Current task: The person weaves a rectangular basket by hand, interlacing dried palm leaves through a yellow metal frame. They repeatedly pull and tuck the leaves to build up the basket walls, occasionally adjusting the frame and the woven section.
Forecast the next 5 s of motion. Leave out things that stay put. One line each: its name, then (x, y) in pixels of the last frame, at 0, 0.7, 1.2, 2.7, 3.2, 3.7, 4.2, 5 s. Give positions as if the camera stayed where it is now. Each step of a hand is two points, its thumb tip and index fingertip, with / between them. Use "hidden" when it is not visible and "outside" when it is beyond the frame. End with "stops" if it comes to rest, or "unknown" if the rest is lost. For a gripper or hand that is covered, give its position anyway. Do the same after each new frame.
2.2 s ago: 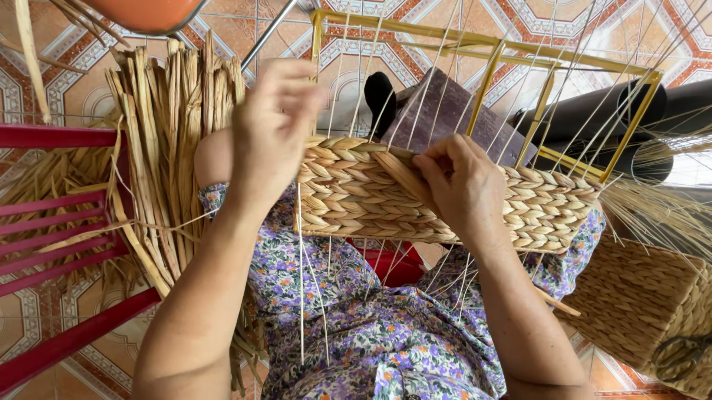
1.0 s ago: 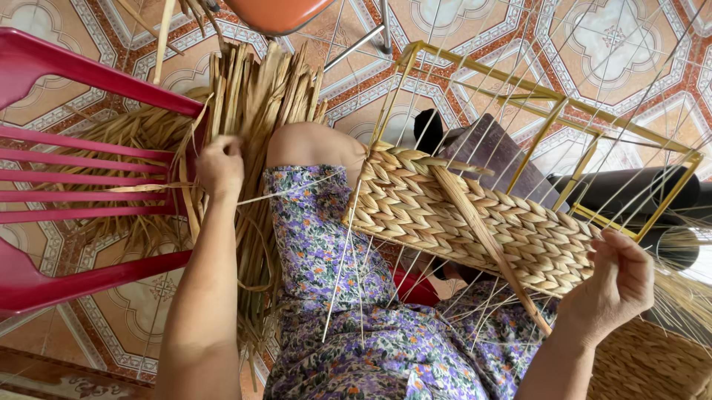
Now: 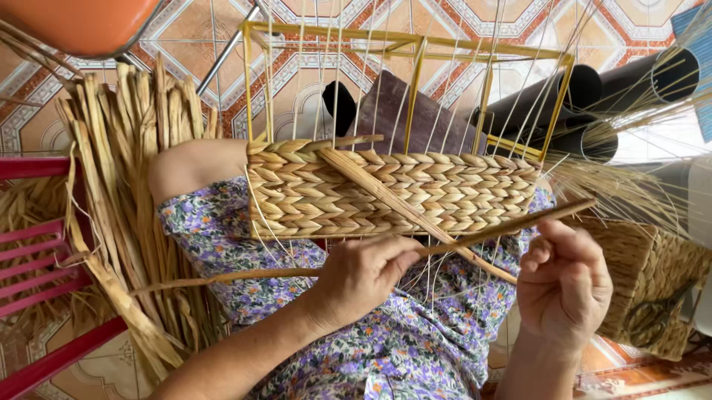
dried palm leaf strip: (423, 222) (423, 222) (413, 212) (430, 119) (433, 167) (465, 157) (515, 226) (438, 200)
long dried palm leaf strip: (384, 258) (441, 215) (489, 178) (421, 193) (429, 237) (434, 259) (445, 104) (494, 113)
left hand: (418, 252)/(415, 248) (329, 171)/(324, 158) (327, 136)/(321, 129) (336, 143)/(338, 133) (355, 146)/(370, 138) (356, 118)/(345, 93) (367, 131)/(358, 143) (361, 135)/(362, 129)
right hand: (599, 262)/(582, 231) (601, 221)/(597, 207) (382, 150)/(383, 142) (404, 97)/(403, 101) (437, 155)/(443, 129) (372, 190)/(387, 160) (375, 138)/(379, 130) (398, 60)/(397, 64)

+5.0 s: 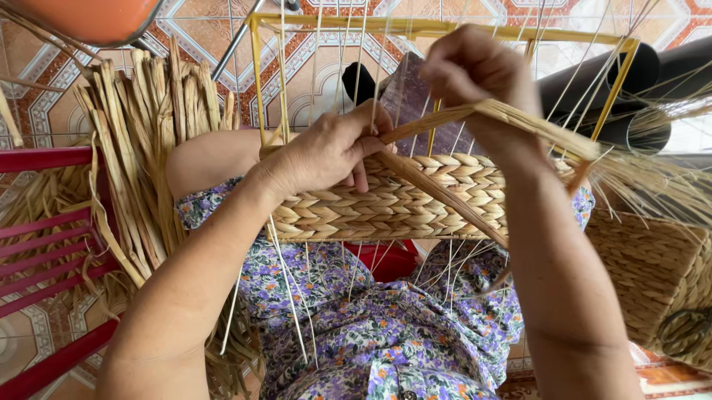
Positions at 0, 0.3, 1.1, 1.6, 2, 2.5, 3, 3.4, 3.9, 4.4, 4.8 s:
dried palm leaf strip: (462, 209) (468, 218) (465, 234) (454, 238) (474, 185) (490, 78) (534, 142) (476, 173) (463, 163) (538, 191) (466, 204)
long dried palm leaf strip: (534, 124) (535, 140) (514, 147) (535, 187) (499, 164) (499, 271) (476, 266) (480, 268) (553, 198) (514, 64) (525, 58)
left hand: (383, 142)/(384, 134) (377, 145)/(385, 138) (397, 150)/(397, 151) (346, 103)/(351, 96) (392, 140)/(393, 135) (396, 144)/(391, 134) (411, 152)/(410, 152) (410, 125)/(414, 129) (432, 165)/(429, 159) (425, 170)/(413, 166) (421, 138)/(415, 134)
right hand: (428, 64)/(427, 68) (443, 126)/(429, 103) (570, 147)/(526, 137) (531, 182)/(544, 178) (478, 200)/(471, 189) (424, 135)/(417, 134) (481, 146)/(471, 129) (481, 181)/(493, 180) (517, 166)/(508, 159) (425, 122)/(428, 100) (454, 132)/(444, 108)

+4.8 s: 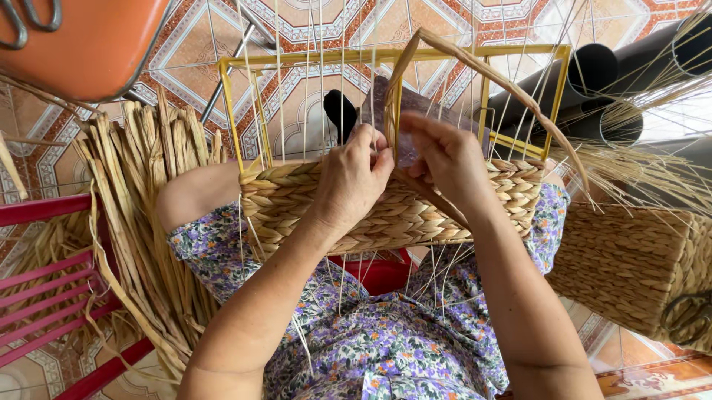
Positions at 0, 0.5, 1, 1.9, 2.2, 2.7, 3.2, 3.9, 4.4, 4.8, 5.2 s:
woven basket on yellow metal frame: (395, 189) (394, 189) (391, 194) (402, 204) (406, 209) (405, 214) (404, 213) (405, 196) (387, 182) (392, 189) (386, 188)
dried palm leaf strip: (445, 206) (457, 204) (463, 227) (463, 227) (463, 227) (463, 227) (463, 227) (463, 227) (504, 156) (497, 107) (522, 180)
long dried palm leaf strip: (473, 61) (422, 102) (450, 138) (599, 205) (590, 191) (587, 214) (589, 214) (581, 215) (614, 246) (558, 253) (516, 241)
left hand: (387, 147)/(381, 144) (388, 147)/(391, 146) (226, 182)/(226, 164) (259, 200)/(253, 176) (260, 205)/(257, 181) (264, 202)/(257, 181) (261, 206)/(252, 185) (255, 177)/(245, 153) (411, 163)/(405, 163) (404, 161)/(405, 151) (421, 167)/(434, 157)
right hand: (419, 138)/(408, 117) (439, 130)/(431, 136) (484, 168)/(471, 158) (613, 197)/(606, 187) (599, 182)/(580, 173) (599, 201)/(580, 195) (603, 201)/(580, 196) (507, 233)/(488, 224) (506, 188)/(501, 186) (451, 131)/(444, 132) (471, 189)/(484, 156)

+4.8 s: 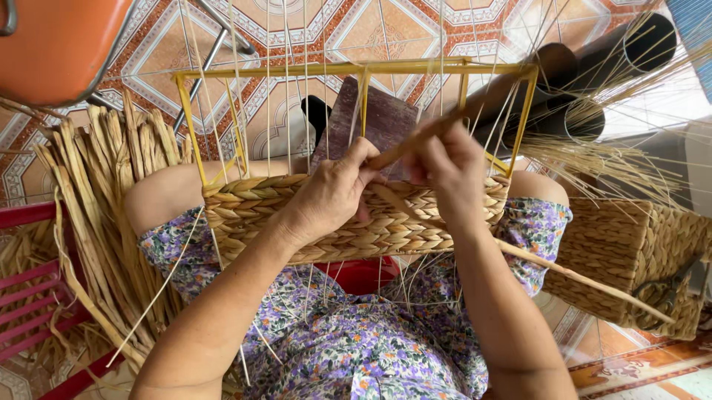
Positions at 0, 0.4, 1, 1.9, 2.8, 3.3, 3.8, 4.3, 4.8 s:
dried palm leaf strip: (462, 111) (490, 181) (500, 227) (450, 173) (473, 215) (450, 209) (500, 132) (507, 187) (502, 171)
long dried palm leaf strip: (523, 253) (484, 243) (543, 277) hidden (503, 153) (497, 181) (522, 205) (493, 217) (498, 223)
left hand: (370, 169)/(369, 159) (386, 175)/(398, 164) (396, 171)/(389, 168) (400, 173)/(393, 168) (400, 172)/(405, 166) (378, 159)/(375, 144) (400, 171)/(398, 165) (413, 174)/(422, 174) (413, 164)/(408, 145)
right hand: (412, 139)/(406, 139) (435, 195)/(446, 162) (425, 167)/(430, 167) (457, 176)/(450, 159) (475, 172)/(483, 142) (448, 213)/(454, 193) (423, 164)/(422, 152) (467, 186)/(478, 171) (459, 216)/(465, 202)

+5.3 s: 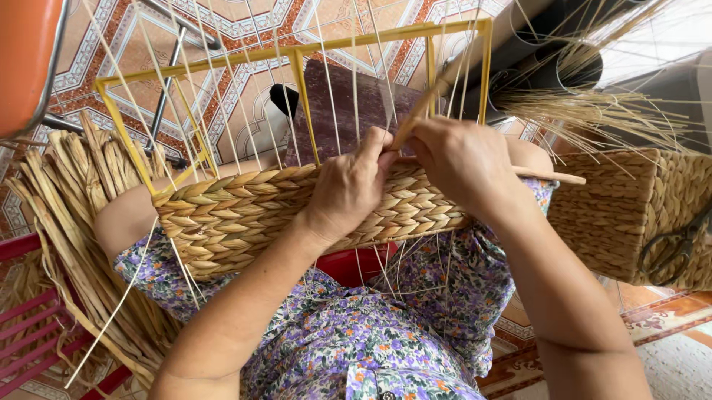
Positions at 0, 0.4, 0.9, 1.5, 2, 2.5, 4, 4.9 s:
dried palm leaf strip: (523, 172) (442, 183) (460, 179) (463, 176) (511, 102) (465, 138) (500, 70) (518, 208)
long dried palm leaf strip: (451, 72) (478, 107) (488, 83) (475, 141) (527, 143) (458, 183) (477, 172) (501, 183)
left hand: (388, 151)/(388, 150) (388, 144)/(385, 141) (400, 147)/(397, 145) (384, 143)/(377, 117) (396, 145)/(394, 140) (415, 149)/(418, 142) (428, 139)/(422, 137) (440, 155)/(439, 155)
right hand: (410, 143)/(407, 145) (482, 138)/(468, 141) (473, 148)/(459, 122) (461, 176)/(466, 165) (423, 143)/(423, 140) (482, 147)/(495, 132) (511, 108)/(495, 114) (489, 165)/(484, 154)

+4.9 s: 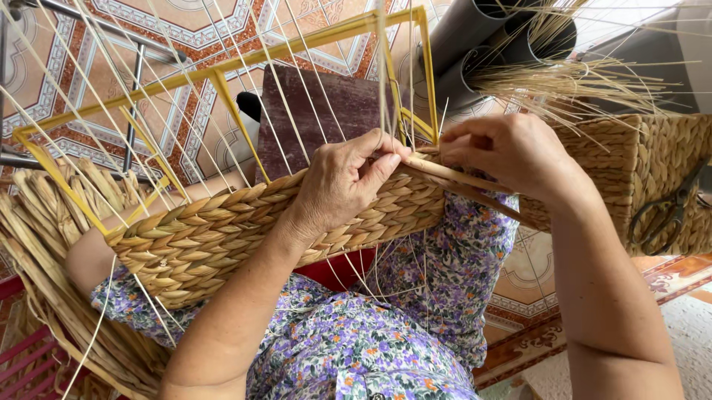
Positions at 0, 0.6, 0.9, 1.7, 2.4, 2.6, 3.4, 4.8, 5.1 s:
dried palm leaf strip: (484, 200) (468, 201) (468, 196) (426, 171) (442, 71) (484, 126) (455, 153) (458, 125) (306, 98)
long dried palm leaf strip: (462, 178) (457, 182) (456, 178) (437, 157) (439, 169) (491, 237) (466, 166) (478, 156) (436, 136)
left hand: (398, 156)/(398, 156) (385, 149)/(387, 147) (393, 144)/(392, 141) (393, 135)/(388, 124) (391, 141)/(389, 141) (408, 131)/(408, 133) (416, 154)/(413, 123) (440, 126)/(441, 126) (425, 126)/(429, 128)
right hand: (458, 157)/(453, 145) (426, 154)/(426, 144) (426, 150)/(427, 143) (427, 192)/(434, 176) (416, 125)/(412, 128) (427, 149)/(424, 142) (459, 171)/(468, 165) (470, 172)/(464, 144) (438, 136)/(438, 122)

